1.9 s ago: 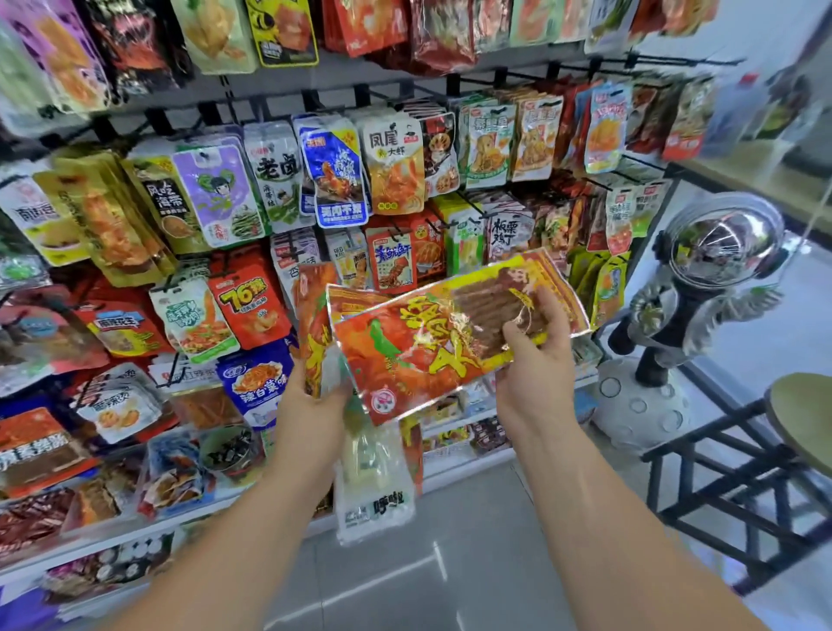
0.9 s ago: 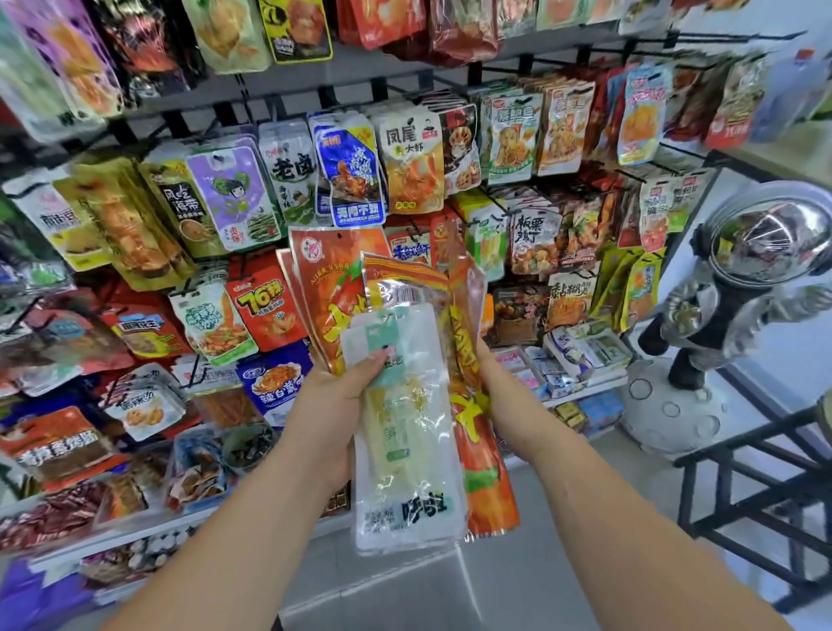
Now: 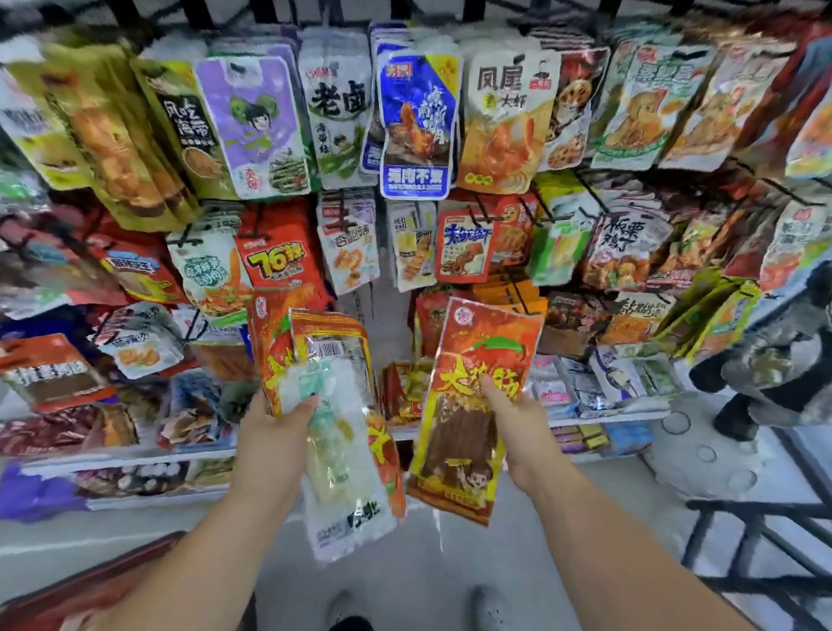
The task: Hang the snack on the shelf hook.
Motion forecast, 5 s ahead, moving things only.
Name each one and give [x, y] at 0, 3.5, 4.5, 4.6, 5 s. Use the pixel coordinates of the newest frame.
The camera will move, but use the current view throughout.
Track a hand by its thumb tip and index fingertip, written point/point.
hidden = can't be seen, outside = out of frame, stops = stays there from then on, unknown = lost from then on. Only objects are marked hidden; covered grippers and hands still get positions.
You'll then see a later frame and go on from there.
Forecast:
red spicy strip packet: [471, 410] [367, 310] [316, 319] [316, 319] hidden
white and green snack pouch: [335, 458] [337, 448] [283, 449] [251, 448] [113, 397]
red spicy strip packet: [341, 358] [332, 376] [245, 346] [206, 335] [33, 239]
red spicy strip packet: [277, 351] [274, 387] [180, 379] [127, 373] outside
red spicy strip packet: hidden [245, 387] [132, 383] [104, 372] outside
left hand: [313, 395]/[304, 377] [320, 413]/[314, 415] [265, 395]/[244, 385] [218, 392]/[207, 386] [42, 327]/[35, 308]
right hand: [478, 377]/[476, 388] [376, 315]/[384, 314] [272, 413]/[283, 367] [241, 406]/[249, 360] [128, 337]/[132, 299]

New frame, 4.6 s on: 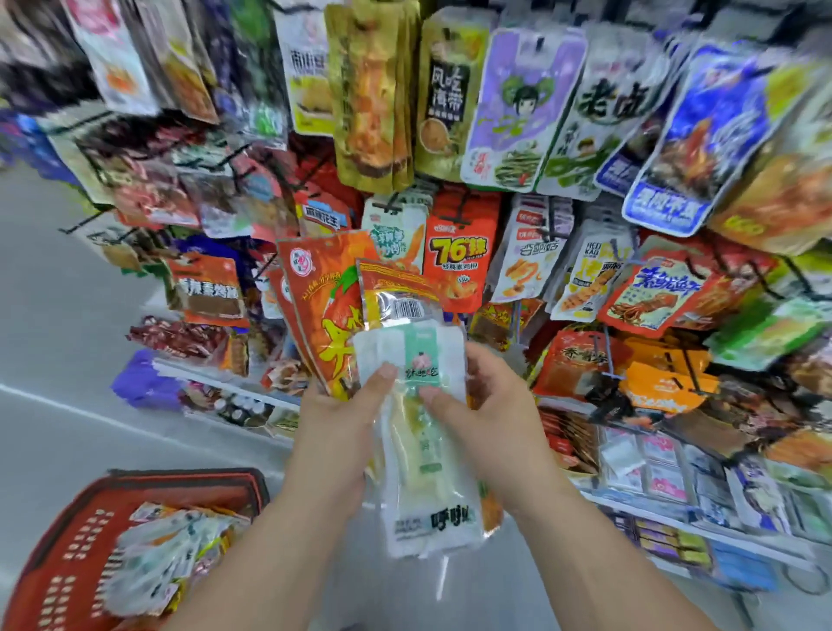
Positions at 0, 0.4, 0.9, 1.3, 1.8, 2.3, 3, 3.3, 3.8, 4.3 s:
white and green snack pouch: [424, 440] [357, 346] [344, 206] [298, 17] outside outside outside outside outside outside
white and green snack pouch: hidden [262, 306] [249, 156] [196, 35] outside outside outside outside outside outside
red spicy strip packet: [400, 306] [327, 169] [276, 38] outside outside outside outside outside outside outside
red spicy strip packet: [325, 319] [222, 174] [152, 54] outside outside outside outside outside outside outside
red spicy strip packet: [307, 311] [230, 220] [77, 40] outside outside outside outside outside outside outside
left hand: [400, 367]/[381, 355] [307, 255]/[299, 235] [294, 129]/[257, 130] outside outside outside outside outside outside outside
right hand: [419, 390]/[434, 346] [372, 289]/[387, 252] [344, 153]/[347, 112] outside outside outside outside outside outside outside

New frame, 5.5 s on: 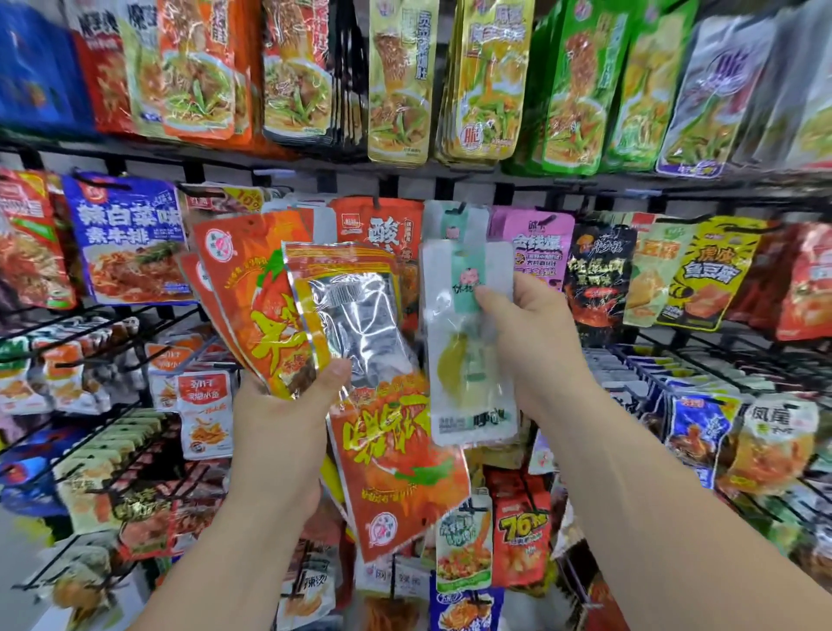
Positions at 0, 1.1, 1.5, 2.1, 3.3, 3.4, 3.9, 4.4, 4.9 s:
white and green snack pouch: [469, 342] [449, 275] [449, 277] [453, 270] hidden hidden hidden hidden hidden
red spicy strip packet: [377, 390] [368, 393] [364, 394] [448, 505] outside outside outside outside outside
red spicy strip packet: [260, 312] [251, 312] [247, 312] [353, 395] outside outside outside outside outside
red spicy strip packet: [208, 299] [191, 301] [185, 301] [300, 376] outside outside outside outside outside
right hand: [475, 289]/[462, 287] [458, 223]/[474, 260] [458, 288]/[477, 287] [430, 424]/[450, 416] outside outside outside outside outside

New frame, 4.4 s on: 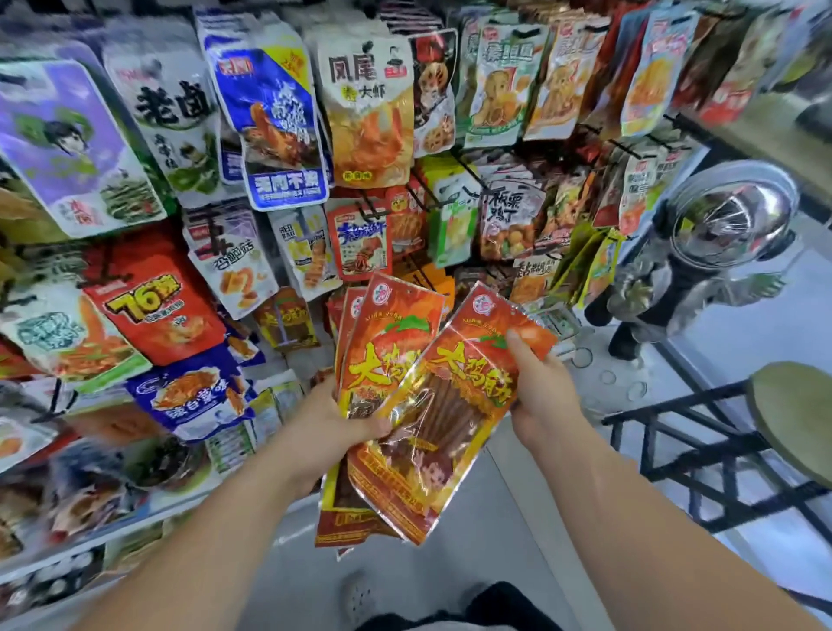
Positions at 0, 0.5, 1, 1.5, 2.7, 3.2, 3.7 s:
red spicy strip packet: [449, 410] [421, 405] [379, 431] [303, 386] [295, 372] [287, 355] [278, 337]
red spicy strip packet: [380, 371] [352, 396] [308, 472] [259, 456] [268, 448] [270, 437] [301, 444]
red spicy strip packet: [346, 338] [307, 383] [257, 452] [248, 471] [231, 440] [225, 420] [250, 432]
left hand: [394, 424]/[377, 384] [354, 404]/[346, 403] [299, 463]/[294, 458] [248, 454]/[237, 443] [259, 447]/[253, 440] [258, 435]/[254, 427] [299, 441]/[290, 432]
right hand: [504, 334]/[500, 338] [436, 328]/[436, 333] [376, 369]/[377, 369] [302, 353]/[304, 357] [290, 324]/[291, 331] unknown

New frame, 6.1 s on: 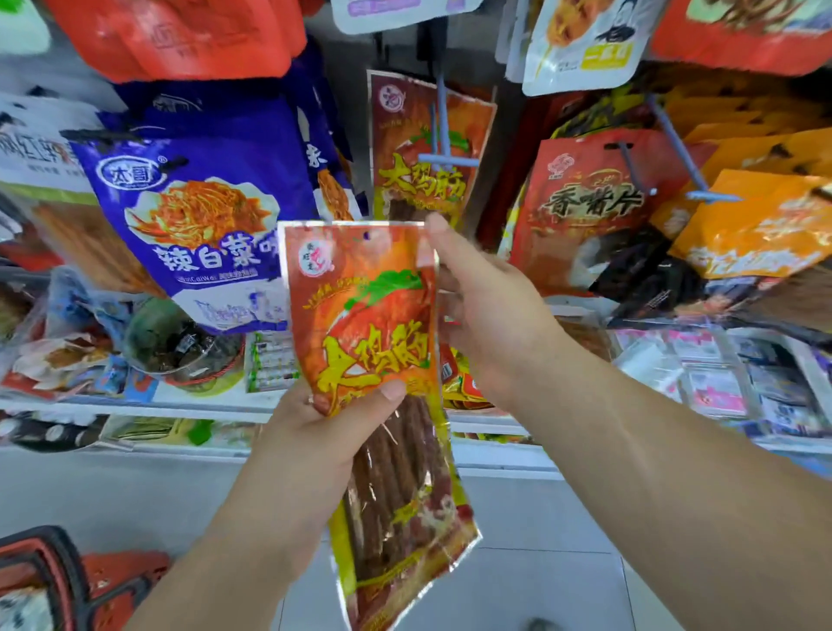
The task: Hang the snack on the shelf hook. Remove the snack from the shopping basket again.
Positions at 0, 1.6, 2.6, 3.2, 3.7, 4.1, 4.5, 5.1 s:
red spicy strip packet: [380, 410] [426, 233] [419, 186] [425, 202] [425, 202] hidden hidden hidden
blue snack bag: [199, 224] hidden [227, 209] [250, 234] [250, 234] [250, 234] hidden hidden
right hand: [413, 230]/[404, 258] [452, 166]/[443, 173] [423, 198]/[464, 201] [164, 595]/[241, 489] outside outside outside outside

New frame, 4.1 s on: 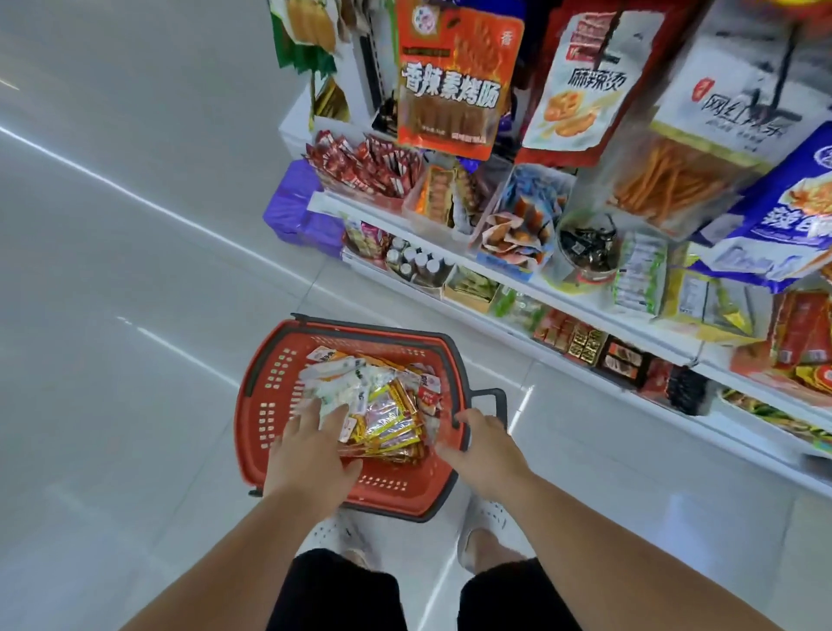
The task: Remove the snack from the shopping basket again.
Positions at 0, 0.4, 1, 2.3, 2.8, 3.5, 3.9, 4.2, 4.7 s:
stack of red and yellow snack packets: [387, 419] [387, 419] [385, 413] [359, 410] [348, 405] [365, 410] [373, 417] [341, 419] [324, 420]
left hand: [363, 454]/[345, 395] [331, 435]/[331, 394] [340, 455]/[342, 405] [357, 394]/[336, 393] [352, 410]/[334, 382] [367, 404]/[355, 389] [370, 396]/[370, 396] [334, 394]/[336, 396] [314, 392]/[312, 395]
right hand: [430, 439]/[452, 414] [374, 435]/[401, 410] [374, 454]/[363, 416] [371, 413]/[373, 406] [376, 388]/[376, 401] [371, 395]/[379, 387] [382, 404]/[384, 395] [369, 397]/[385, 391] [383, 388]/[384, 367]

